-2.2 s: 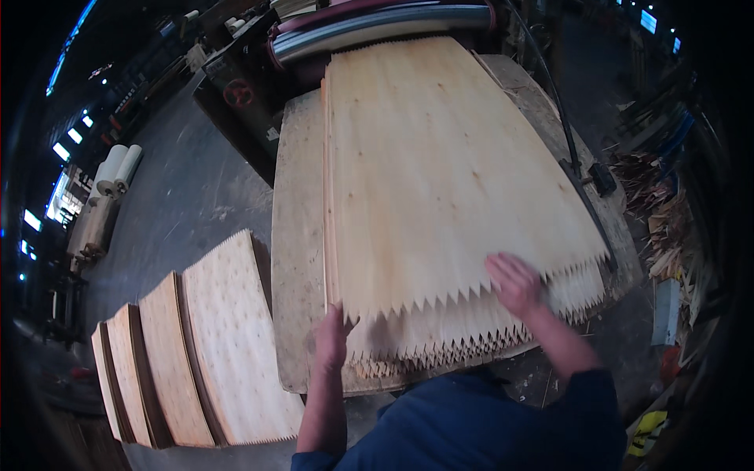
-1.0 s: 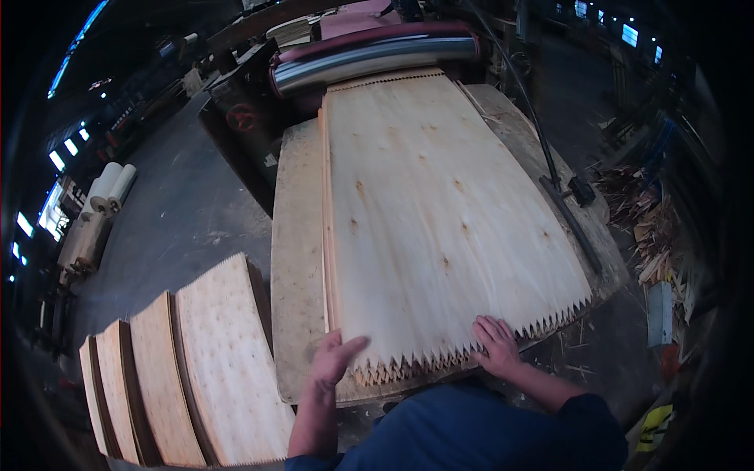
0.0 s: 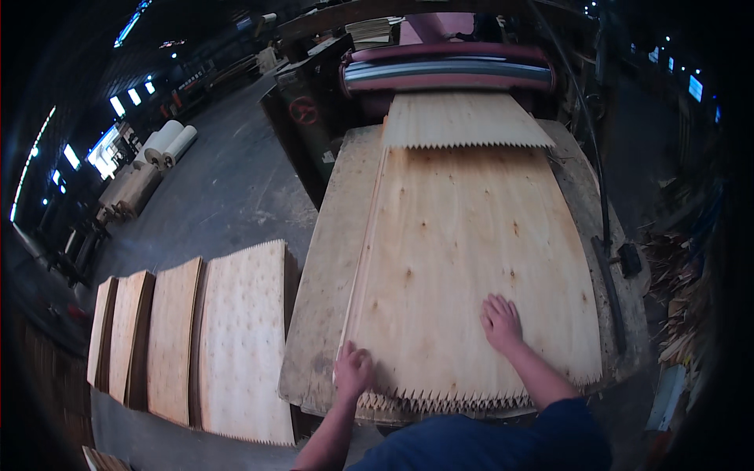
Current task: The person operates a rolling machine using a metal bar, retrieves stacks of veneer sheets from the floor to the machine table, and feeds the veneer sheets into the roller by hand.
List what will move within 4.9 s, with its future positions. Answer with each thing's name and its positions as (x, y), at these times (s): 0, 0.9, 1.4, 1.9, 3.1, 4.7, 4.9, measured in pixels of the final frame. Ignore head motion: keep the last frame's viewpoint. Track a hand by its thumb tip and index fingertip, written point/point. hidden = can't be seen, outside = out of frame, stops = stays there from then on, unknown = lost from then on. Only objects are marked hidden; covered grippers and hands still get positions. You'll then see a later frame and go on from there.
tan knotted veneer sheet: (471, 247) (470, 237) (467, 256) (462, 199) hidden hidden hidden
pale knotted veneer sheet: hidden hidden hidden (464, 356) (472, 240) (473, 98) hidden
left hand: (371, 359)/(362, 351) (377, 334)/(358, 318) (358, 354)/(365, 345) (337, 272)/(345, 271) (368, 341)/(364, 335) (362, 338)/(351, 319) (369, 348)/(375, 344)
right hand: (484, 318)/(486, 303) (543, 355)/(559, 339) (609, 361)/(617, 355) (595, 287)/(597, 282) (465, 398)/(475, 373) (467, 385)/(479, 363) (458, 410)/(465, 382)

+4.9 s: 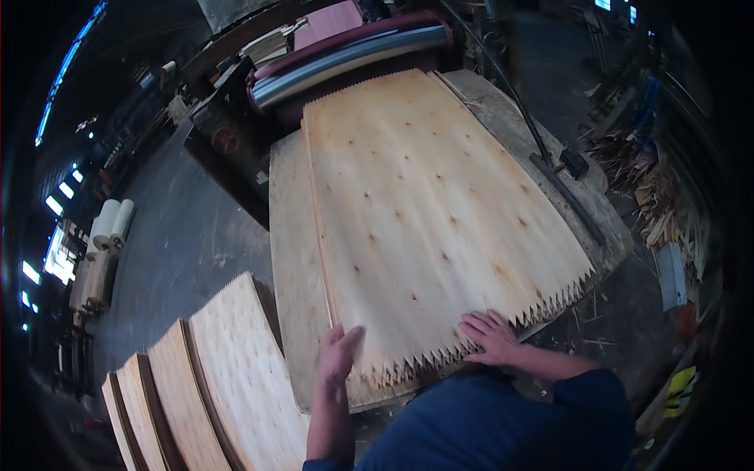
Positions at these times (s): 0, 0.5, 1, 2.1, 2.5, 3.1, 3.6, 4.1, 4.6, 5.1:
yellowish knotted veneer sheet: (424, 206) (402, 141) (378, 95) hidden hidden hidden hidden hidden hidden hidden
whitish streaked veneer sheet: hidden (434, 282) (434, 282) (390, 139) (362, 104) hidden hidden hidden hidden hidden
pinkish veneer sheet with dark knots: hidden hidden hidden (427, 272) (427, 272) (408, 214) (395, 129) (366, 93) hidden hidden
pinkish veneer sheet: hidden hidden hidden hidden hidden hidden (425, 276) (421, 217) (403, 194) (388, 125)
left hand: (359, 329)/(363, 324) (371, 342)/(354, 329) (348, 345)/(334, 333) (372, 342)/(354, 325) (354, 354)/(334, 343) (328, 337)/(336, 327) (367, 347)/(345, 335) (351, 348)/(349, 343) (307, 331)/(322, 324) (371, 349)/(347, 338)
right hand: (470, 355)/(463, 327) (430, 204)/(425, 194) (457, 291)/(453, 273) (416, 197)/(411, 187) (458, 291)/(452, 275) (476, 330)/(468, 311) (421, 210)/(418, 199) (460, 329)/(456, 308) (476, 296)/(462, 283) (424, 224)/(423, 212)

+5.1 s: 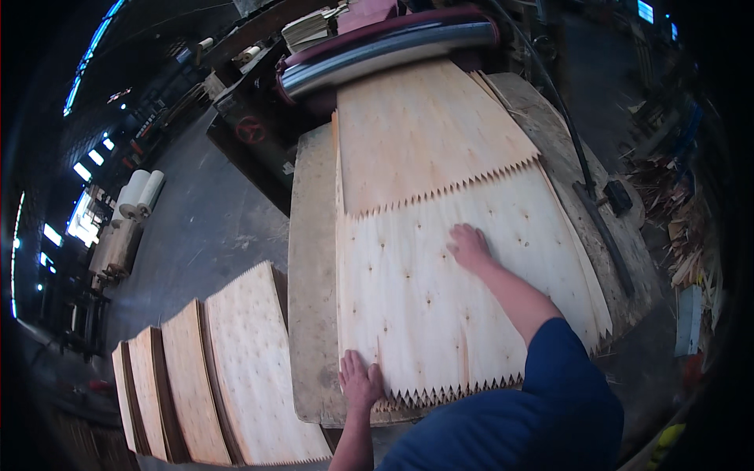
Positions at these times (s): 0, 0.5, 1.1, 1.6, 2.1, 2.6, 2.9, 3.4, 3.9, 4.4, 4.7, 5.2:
whitish knotted veneer sheet: (442, 283) (454, 237) (429, 205) (397, 117) (397, 117) hidden hidden hidden hidden hidden hidden hidden
pink striped veneer sheet: hidden hidden (445, 356) (445, 356) (443, 244) (429, 196) (429, 147) (402, 101) hidden hidden hidden hidden
whitish veneer sheet: hidden hidden hidden hidden hidden (454, 351) (454, 351) (444, 254) (407, 257) (415, 125) stops
tan speckled veneer sheet: hidden hidden hidden hidden hidden hidden hidden hidden hidden (441, 284) (441, 284) (424, 289)
left hand: (376, 367)/(353, 352) (360, 362)/(363, 357) (352, 356)/(353, 348) (367, 370)/(345, 358) (358, 364)/(363, 361) (351, 363)/(350, 354) (366, 370)/(346, 355) (350, 367)/(346, 363) (332, 366)/(338, 359) (364, 368)/(340, 357) (358, 366)/(339, 362) (337, 372)/(343, 372)
right hand: (451, 245)/(452, 232) (470, 379)/(475, 348) (488, 313)/(482, 295) (459, 270)/(459, 254) (473, 391)/(473, 364) (479, 297)/(468, 283) (455, 227)/(455, 214) (470, 363)/(472, 339) (481, 369)/(476, 354) (459, 252)/(459, 239) (471, 323)/(471, 304) (470, 398)/(467, 374)

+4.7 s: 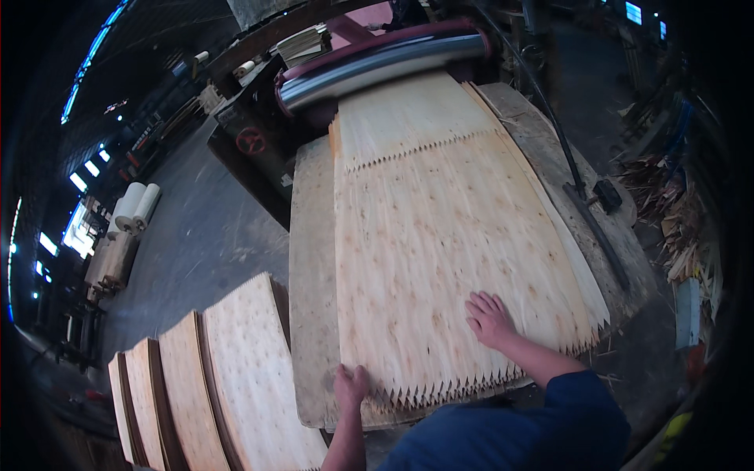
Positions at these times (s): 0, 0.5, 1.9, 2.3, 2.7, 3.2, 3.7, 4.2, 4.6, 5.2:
tan speckled veneer sheet: (448, 253) (429, 265) (411, 243) (415, 240) (411, 243) (421, 241) (416, 239) (417, 241) (417, 240) (424, 240)
left hand: (361, 369)/(342, 367) (342, 373)/(348, 373) (374, 355)/(372, 368) stops
right hand: (472, 321)/(471, 303) (474, 395)/(471, 371) (524, 303)/(531, 288) stops

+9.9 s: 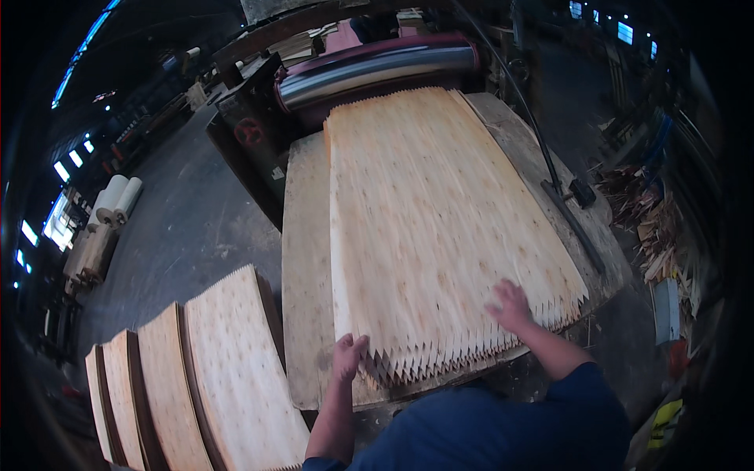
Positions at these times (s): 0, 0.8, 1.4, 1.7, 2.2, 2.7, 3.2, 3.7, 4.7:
tan speckled veneer sheet: (434, 212) (432, 167) (426, 145) (400, 121) hidden hidden hidden hidden hidden
whitish speckled veneer sheet: hidden (452, 210) (452, 210) (452, 210) (429, 230) (421, 178) (403, 145) hidden hidden
pale veneer sheet with brown mark: hidden hidden hidden hidden hidden (442, 306) (442, 306) (423, 251) (380, 133)
left hand: (366, 337)/(367, 340) (337, 329)/(342, 323) (367, 350)/(343, 337) (349, 350)/(325, 349) (344, 355)/(347, 342) (377, 344)/(362, 328) (376, 344)/(346, 331) (349, 324)/(342, 320) (385, 342)/(361, 331)
right hand: (497, 305)/(506, 286) (479, 263)/(474, 253) (443, 211)/(443, 204) (451, 264)/(451, 250) (474, 366)/(472, 340) (450, 229)/(445, 217) (468, 289)/(466, 273) (481, 355)/(485, 326) (454, 241)/(455, 229)

